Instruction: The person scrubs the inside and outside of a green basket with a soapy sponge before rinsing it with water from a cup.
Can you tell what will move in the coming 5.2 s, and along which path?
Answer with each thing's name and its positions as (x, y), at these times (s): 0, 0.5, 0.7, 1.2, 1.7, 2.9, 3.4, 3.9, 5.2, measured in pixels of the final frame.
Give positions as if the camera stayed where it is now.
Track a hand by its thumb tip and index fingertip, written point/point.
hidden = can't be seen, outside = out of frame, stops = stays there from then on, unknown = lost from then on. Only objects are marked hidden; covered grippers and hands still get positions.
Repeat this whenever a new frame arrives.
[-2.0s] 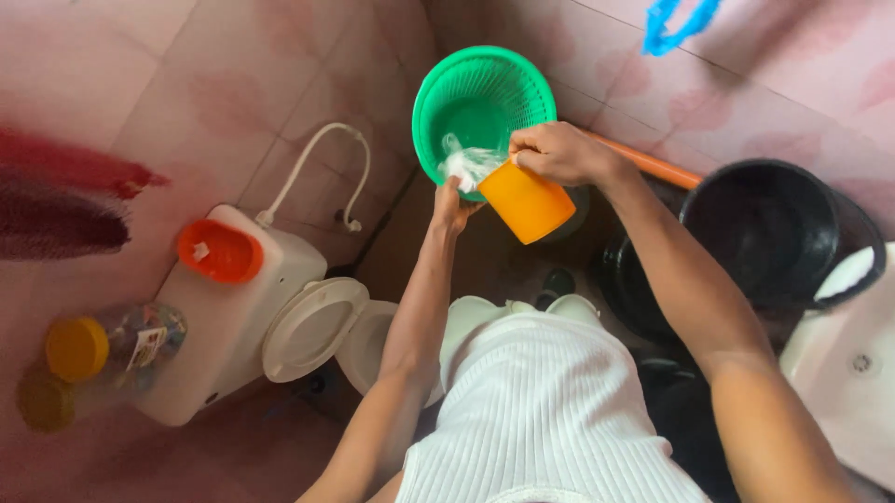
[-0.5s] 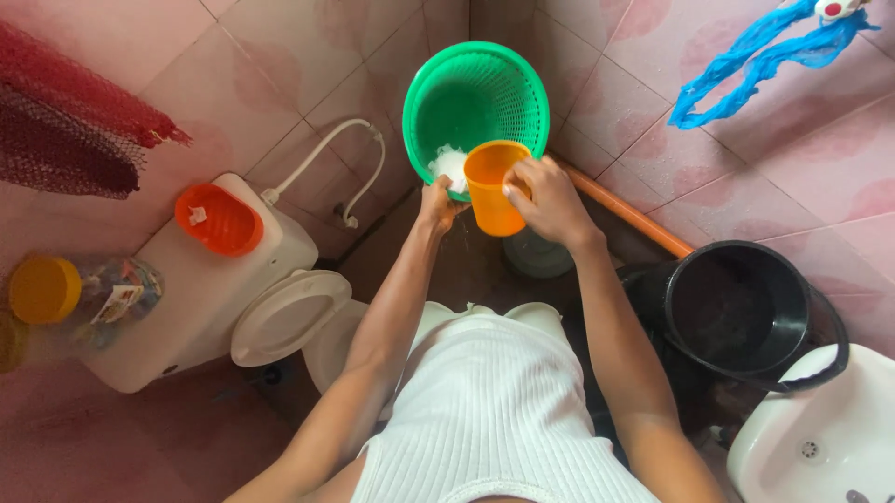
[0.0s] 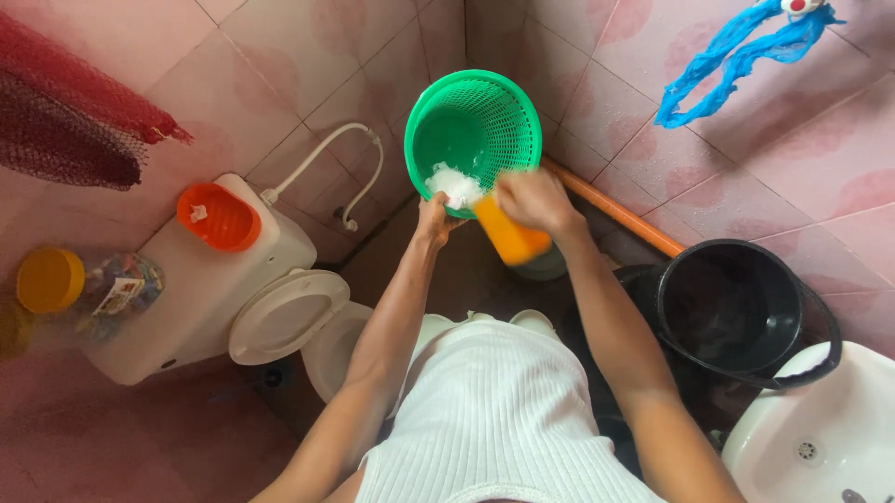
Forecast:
green plastic basket: (473, 142) (478, 144) (481, 144) (487, 151) (487, 150) (502, 152) (499, 150) (520, 163) (527, 168)
orange plastic cup: (510, 226) (527, 178) (535, 215) (545, 281) (530, 222) (544, 245) (652, 237) (681, 303) (635, 250)
white mesh sponge: (453, 186) (460, 189) (462, 189) (468, 195) (463, 198) (476, 194) (487, 195) (512, 211) (509, 208)
left hand: (447, 196)/(442, 180) (450, 199)/(446, 183) (453, 201)/(447, 183) (460, 208)/(455, 191) (461, 210)/(457, 192) (473, 207)/(469, 189) (477, 209)/(481, 194) (501, 219)/(506, 207) (499, 214)/(503, 205)
right hand: (497, 194)/(503, 192) (523, 161)/(527, 158) (538, 206)/(543, 203) (533, 256)/(539, 250) (497, 179)/(503, 178) (514, 206)/(521, 203) (671, 247)/(671, 251) (668, 296)/(669, 291) (628, 249)/(632, 243)

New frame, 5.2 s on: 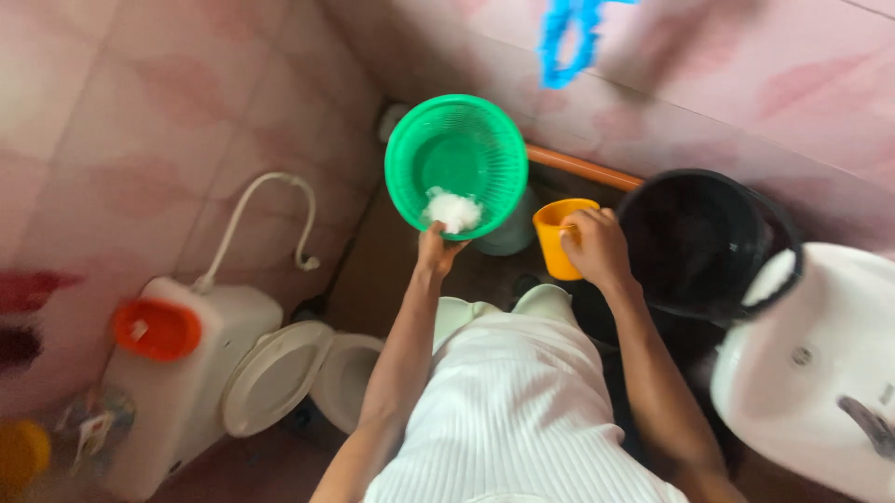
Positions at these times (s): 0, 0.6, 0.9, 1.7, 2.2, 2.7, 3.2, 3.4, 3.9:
green plastic basket: (456, 166) (410, 134) (404, 135) (454, 163) (432, 183) (389, 190) (403, 195) (407, 188) (417, 146)
orange plastic cup: (565, 238) (391, 235) (473, 188) (684, 308) stops
white mesh sponge: (452, 211) (398, 183) (406, 185) (438, 206) (432, 167) (369, 200) (375, 187) (378, 182) (377, 129)
left hand: (442, 222)/(446, 209) (400, 200)/(399, 181) (397, 199)/(404, 185) (433, 220)/(432, 201) (405, 249)/(392, 222) (366, 266)/(321, 223) (370, 268)/(330, 225) (375, 262)/(336, 218) (406, 226)/(368, 197)
right hand: (564, 232)/(567, 225) (406, 211)/(415, 201) (512, 201)/(515, 199) (505, 219)/(505, 209) (431, 177)/(420, 164) (346, 211)/(340, 184) (397, 165)/(409, 157) (365, 180)/(364, 176) (368, 115)/(374, 99)

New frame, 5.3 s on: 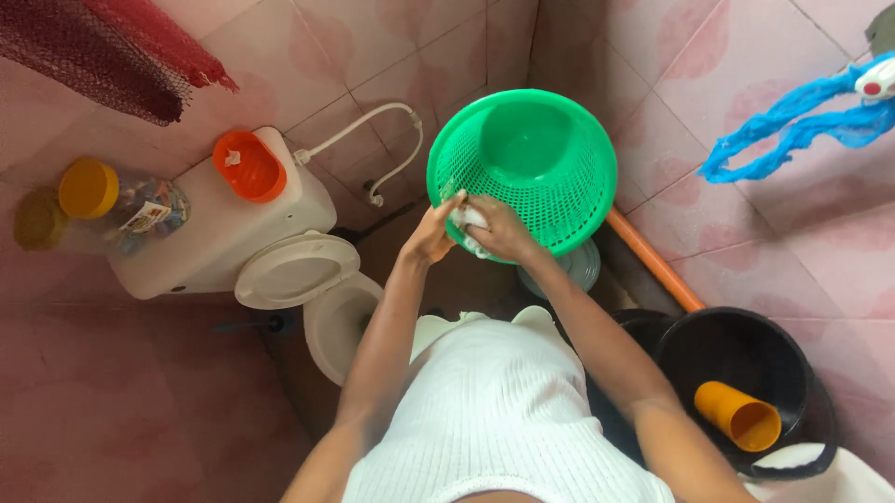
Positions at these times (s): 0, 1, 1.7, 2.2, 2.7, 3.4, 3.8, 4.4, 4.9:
green plastic basket: (522, 173) (520, 198) (511, 198) (524, 206) (528, 205) (527, 220) (522, 228) (520, 208) (548, 232)
white mesh sponge: (473, 226) hidden hidden (500, 169) (504, 167) (509, 187) (512, 198) (482, 190) (522, 213)
left hand: (458, 193)/(469, 191) (460, 251)/(445, 194) (464, 261)/(441, 210) (469, 263)/(456, 224) (471, 264)/(455, 218) (465, 272)/(450, 217) (465, 279)/(445, 224) (458, 254)/(453, 214) (476, 274)/(473, 217)
right hand: (467, 227)/(460, 204) (449, 173)/(462, 161) (469, 171)/(476, 145) (497, 141)/(501, 142) (484, 164)/(502, 146) (460, 191)/(465, 190) (457, 204)/(482, 183) (486, 208)/(479, 196) (490, 213)/(505, 197)

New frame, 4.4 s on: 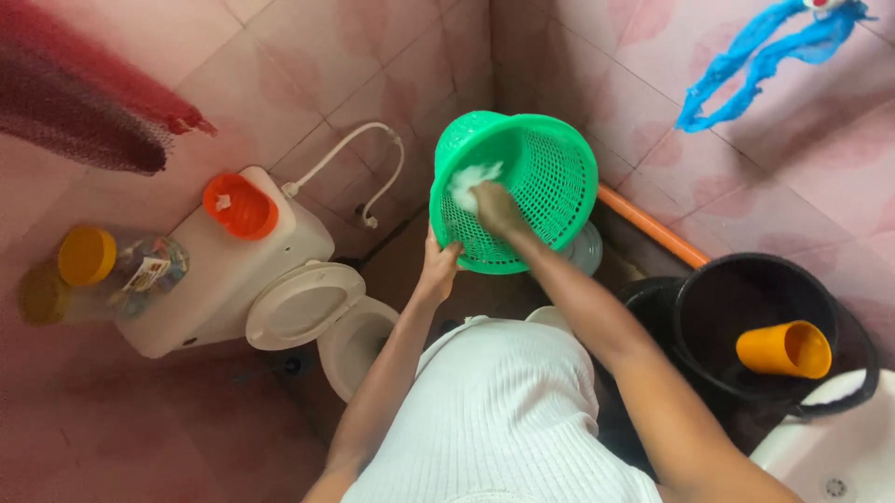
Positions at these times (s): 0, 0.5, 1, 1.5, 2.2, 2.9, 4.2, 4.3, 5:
green plastic basket: (512, 190) (542, 207) (537, 215) (528, 230) (468, 195) (478, 112) (472, 163) (459, 168) (445, 176)
white mesh sponge: (474, 184) (517, 200) (517, 202) (489, 223) (455, 228) (518, 171) (478, 162) (467, 172) (445, 201)
left hand: (460, 244)/(449, 208) (480, 260)/(467, 206) (480, 259)/(463, 215) (468, 276)/(451, 222) (449, 258)/(417, 209) (387, 178)/(420, 162) (454, 195)/(467, 179) (441, 196)/(454, 181) (449, 234)/(457, 218)
right hand: (481, 200)/(472, 191) (486, 206)/(498, 188) (505, 210)/(504, 208) (477, 212)/(494, 196) (423, 235)/(445, 206) (550, 162)/(527, 153) (472, 187)/(473, 173) (463, 194)/(461, 182) (448, 225)/(447, 215)

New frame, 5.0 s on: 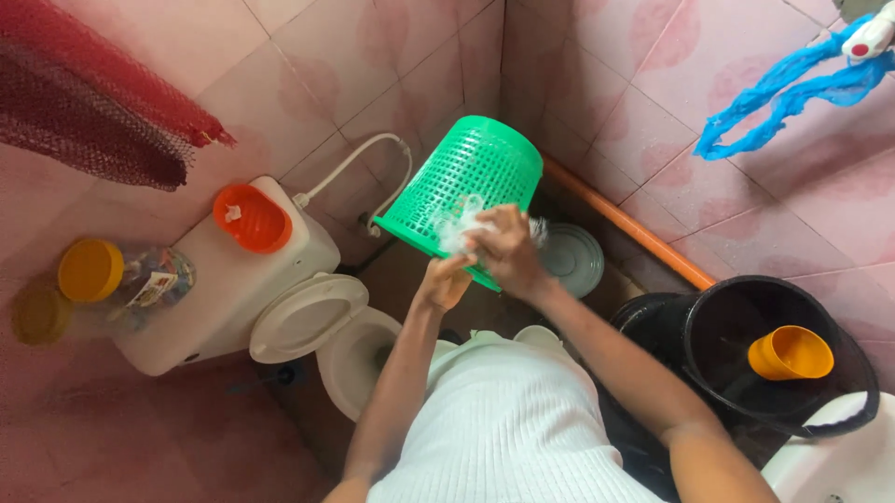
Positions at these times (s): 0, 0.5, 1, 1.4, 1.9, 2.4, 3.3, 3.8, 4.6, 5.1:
green plastic basket: (464, 196) (474, 211) (471, 220) (467, 221) (457, 224) (445, 232) (464, 209) (480, 218) (484, 203) (473, 197)
white mesh sponge: (470, 225) (496, 204) (548, 167) (498, 227) (459, 250) (510, 182) (468, 266) (556, 183) (504, 192) (533, 141)
left hand: (468, 255)/(475, 239) (487, 273)/(487, 260) (497, 285)/(499, 278) (456, 259)/(470, 240) (432, 260)/(455, 243) (454, 302)/(459, 260) (486, 290)/(482, 259) (519, 300)/(511, 272) (510, 281)/(503, 256) (486, 269)/(490, 254)
right hand: (473, 249)/(471, 239) (492, 229)/(498, 216) (534, 180)/(569, 155) (498, 230)/(507, 208) (460, 271)/(455, 258) (505, 199)/(508, 192) (466, 283)/(474, 275) (547, 179)/(570, 174) (494, 207)/(508, 203) (526, 142)/(538, 136)

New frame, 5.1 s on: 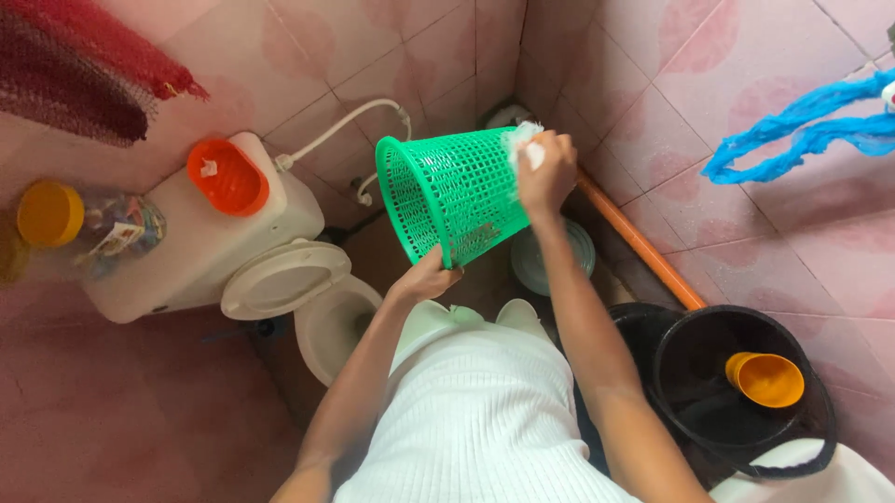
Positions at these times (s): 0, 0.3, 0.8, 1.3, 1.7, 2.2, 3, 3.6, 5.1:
green plastic basket: (456, 194) (449, 196) (456, 193) (469, 207) (461, 225) (456, 235) (434, 207) (425, 219) (465, 254)
white mesh sponge: (526, 145) (452, 190) (536, 173) (478, 218) (466, 227) (537, 193) (455, 235) (441, 226) (476, 224)
left hand: (458, 272)/(465, 257) (457, 235)/(459, 203) (434, 218)/(451, 190) (436, 234)/(457, 220) (459, 277)/(463, 255) (440, 283)/(449, 263) (455, 294)/(458, 278) (449, 308)/(450, 299) (474, 315)/(480, 286)
right hand: (519, 145)/(532, 141) (447, 205)/(451, 197) (529, 169)/(551, 146) (475, 220)/(476, 212) (465, 229)/(466, 223) (530, 181)/(544, 175) (458, 240)/(454, 233) (438, 227)/(440, 222) (479, 231)/(480, 223)

